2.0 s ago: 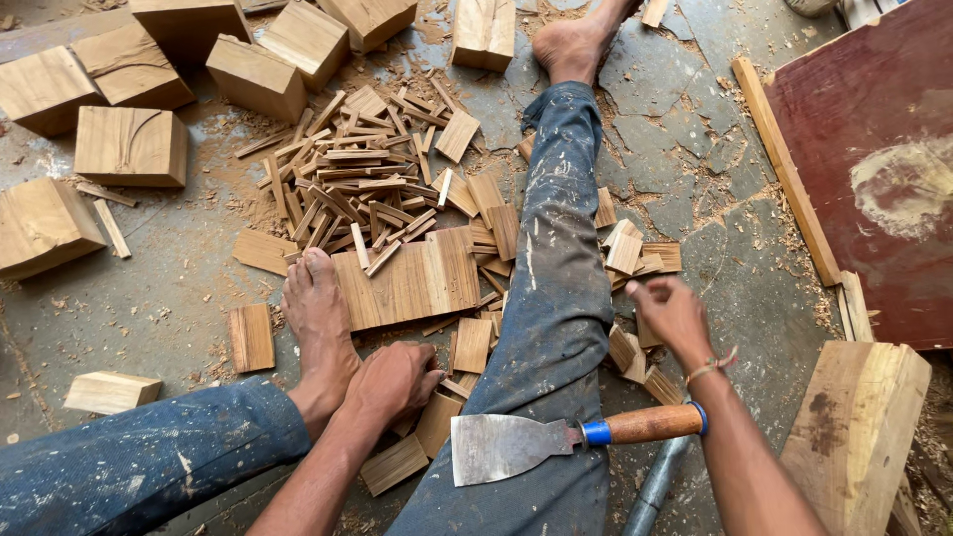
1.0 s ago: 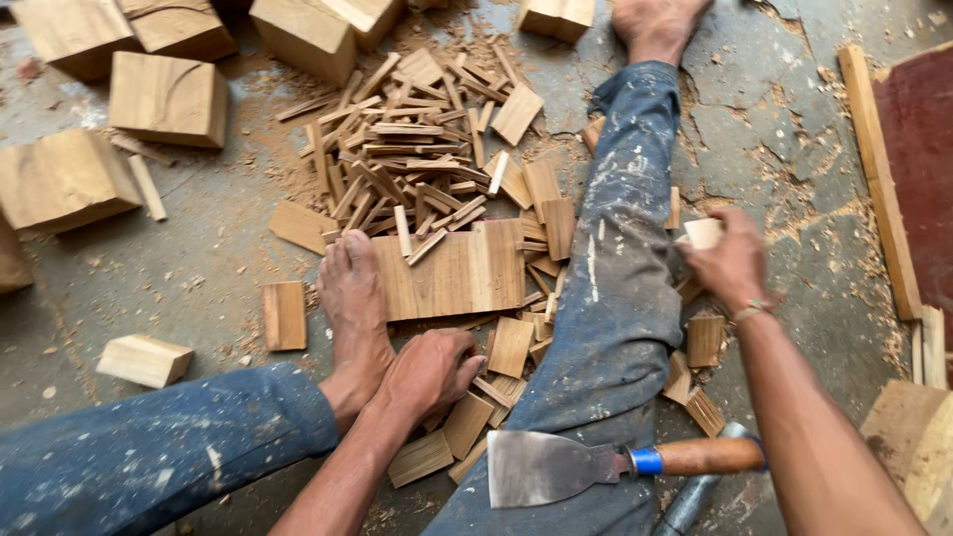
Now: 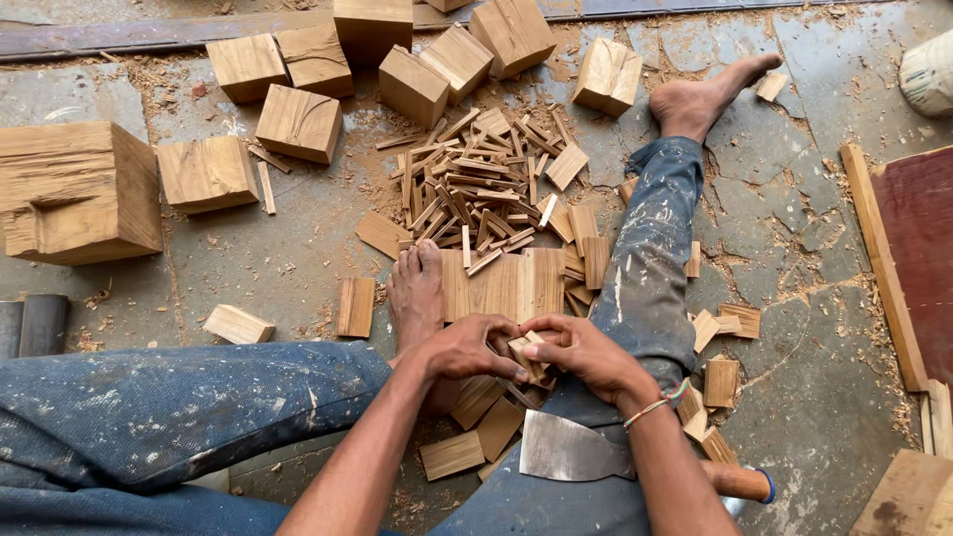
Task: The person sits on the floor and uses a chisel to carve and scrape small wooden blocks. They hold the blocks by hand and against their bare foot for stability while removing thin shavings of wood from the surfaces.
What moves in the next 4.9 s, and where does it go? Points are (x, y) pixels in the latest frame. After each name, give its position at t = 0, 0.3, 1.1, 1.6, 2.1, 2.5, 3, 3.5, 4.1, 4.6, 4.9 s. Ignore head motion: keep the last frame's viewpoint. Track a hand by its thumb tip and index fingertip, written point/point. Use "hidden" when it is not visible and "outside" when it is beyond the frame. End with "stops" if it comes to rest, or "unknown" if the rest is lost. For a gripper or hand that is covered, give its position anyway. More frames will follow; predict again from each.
wide-blade chisel with wooden handle and blue collar: (633, 462) (633, 462) (633, 462) (633, 462) (633, 462) (633, 462) (633, 462) (633, 462) (643, 465) (636, 457) (661, 370)
small pale wooden tile: (527, 353) (535, 336) (552, 342) (534, 351) (538, 332) (516, 347) (499, 277) (494, 284) (502, 294) stops
left hand: (518, 371)/(519, 342) (527, 360)/(522, 325) (507, 347)/(518, 332) (506, 365)/(500, 345) (518, 351)/(522, 314) (500, 362)/(497, 345) (487, 278)/(484, 264) (482, 281)/(483, 262) (509, 305)/(492, 283) (494, 303)/(495, 277) (503, 302)/(503, 287)
right hand: (530, 357)/(524, 338) (542, 337)/(537, 318) (564, 321)/(543, 318) (526, 333)/(516, 345) (537, 343)/(531, 321) (533, 355)/(521, 341) (516, 360)/(511, 336) (521, 365)/(514, 361) (728, 427)/(720, 422) (835, 497)/(758, 494) (830, 414)/(766, 423)

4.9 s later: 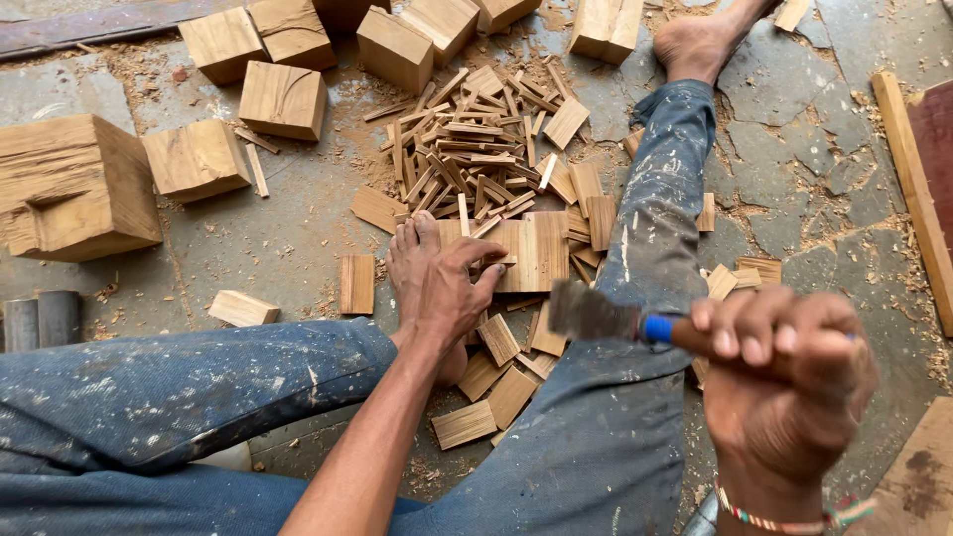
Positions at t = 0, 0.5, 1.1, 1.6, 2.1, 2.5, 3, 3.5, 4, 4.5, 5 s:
wide-blade chisel with wooden handle and blue collar: (663, 329) (541, 304) (632, 318) (615, 331) (600, 296) (569, 322) (605, 254) (591, 255) (627, 210) (605, 256) hidden
left hand: (505, 271)/(504, 255) (489, 264)/(490, 243) (491, 246)/(492, 239) (460, 192)/(463, 183) (478, 223)/(467, 233) (491, 236)/(492, 239) (501, 282)/(502, 267) (505, 282)/(505, 262) (503, 283)/(495, 260) (503, 276)/(505, 265) (484, 272)/(484, 255)
right hand: (847, 365)/(778, 379) (702, 259)/(696, 307) (701, 304)/(699, 336) (700, 323)/(703, 354) (680, 296)/(673, 332) (693, 290)/(688, 325) (626, 194)/(620, 236) (574, 160)/(579, 199) (548, 112)/(557, 142) (592, 179)/(613, 169) (550, 194)/(549, 201)

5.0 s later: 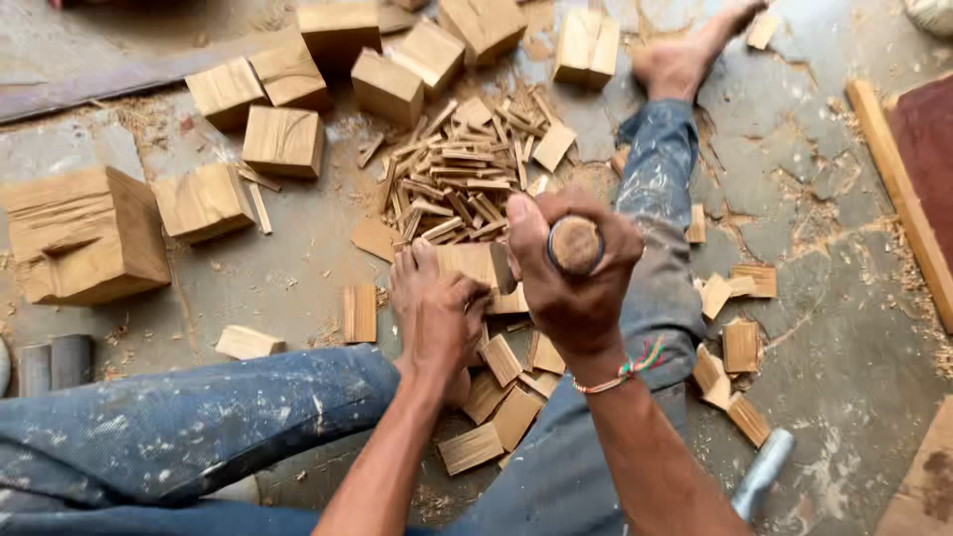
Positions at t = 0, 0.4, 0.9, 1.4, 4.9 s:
wide-blade chisel with wooden handle and blue collar: (542, 256) (548, 252) (530, 256) (523, 226) hidden
right hand: (536, 223)/(536, 229) (568, 171)/(575, 214) (543, 189)/(549, 236) (517, 133)/(531, 169) unknown

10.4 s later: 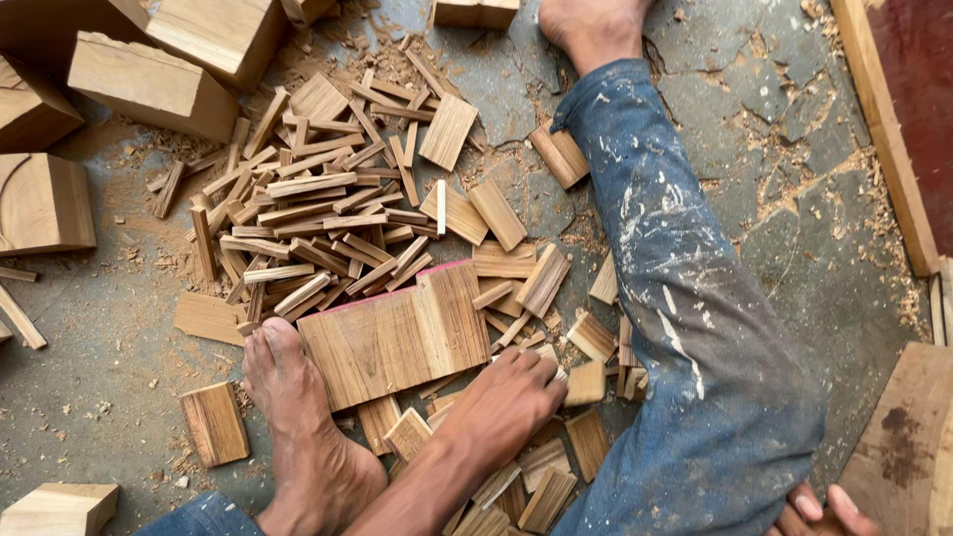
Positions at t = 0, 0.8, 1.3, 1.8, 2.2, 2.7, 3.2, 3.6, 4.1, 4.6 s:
wide-blade chisel with wooden handle and blue collar: hidden hidden hidden hidden hidden hidden hidden hidden (786, 527) (655, 498)
small dark-striped wooden tile: hidden hidden hidden hidden hidden hidden hidden hidden (590, 410) (437, 396)
left hand: (537, 394)/(551, 380) (610, 424)/(635, 391) (638, 365)/(646, 340) (536, 535)/(516, 514) (488, 418)/(497, 416) (538, 426)/(552, 401) (534, 397)/(547, 365) (539, 383)/(535, 364) (576, 428)/(587, 405) (427, 374)/(423, 340)
right hand: (839, 487)/(810, 500) (851, 447)/(820, 466) unknown

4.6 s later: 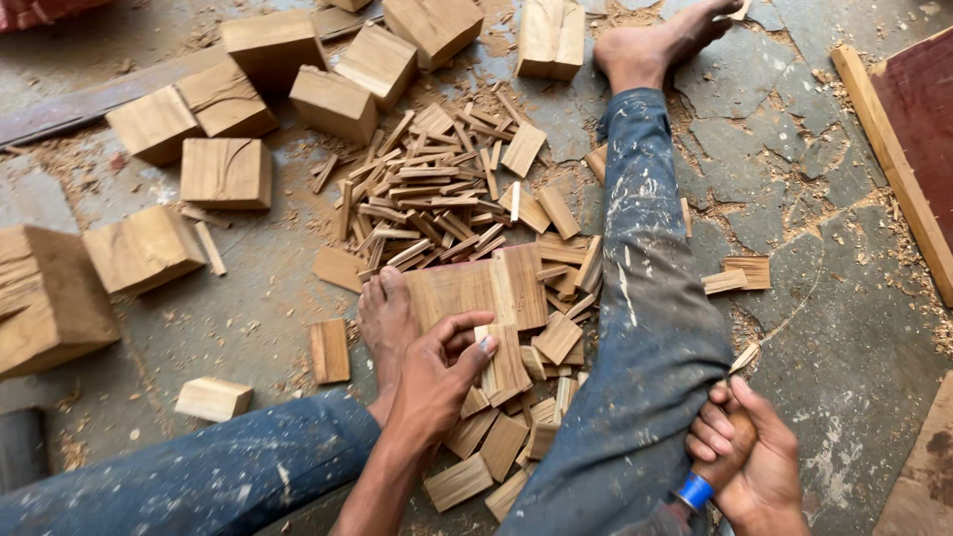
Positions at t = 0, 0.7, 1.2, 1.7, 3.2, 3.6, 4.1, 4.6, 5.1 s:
wide-blade chisel with wooden handle and blue collar: (691, 494) (659, 467) (669, 465) (668, 458) (628, 463) stops
small dark-striped wooden tile: (502, 362) (461, 302) (468, 309) (476, 315) (505, 343) (505, 343) (505, 343) hidden hidden
small light-grained wooden tile: (530, 362) (530, 362) (530, 362) (530, 362) (489, 386) (490, 375) (472, 313) hidden hidden
left hand: (494, 346)/(490, 322) (464, 306)/(449, 283) (463, 323)/(466, 300) (475, 323)/(466, 299) (478, 402)/(482, 363) (484, 378)/(511, 355) (485, 316)/(484, 300) (515, 359)/(524, 348) (512, 388)/(531, 381)
right hand: (743, 383)/(722, 395) (709, 356)/(691, 369) (713, 356)/(696, 370) (715, 345)/(702, 362) (706, 355)/(694, 375) stops

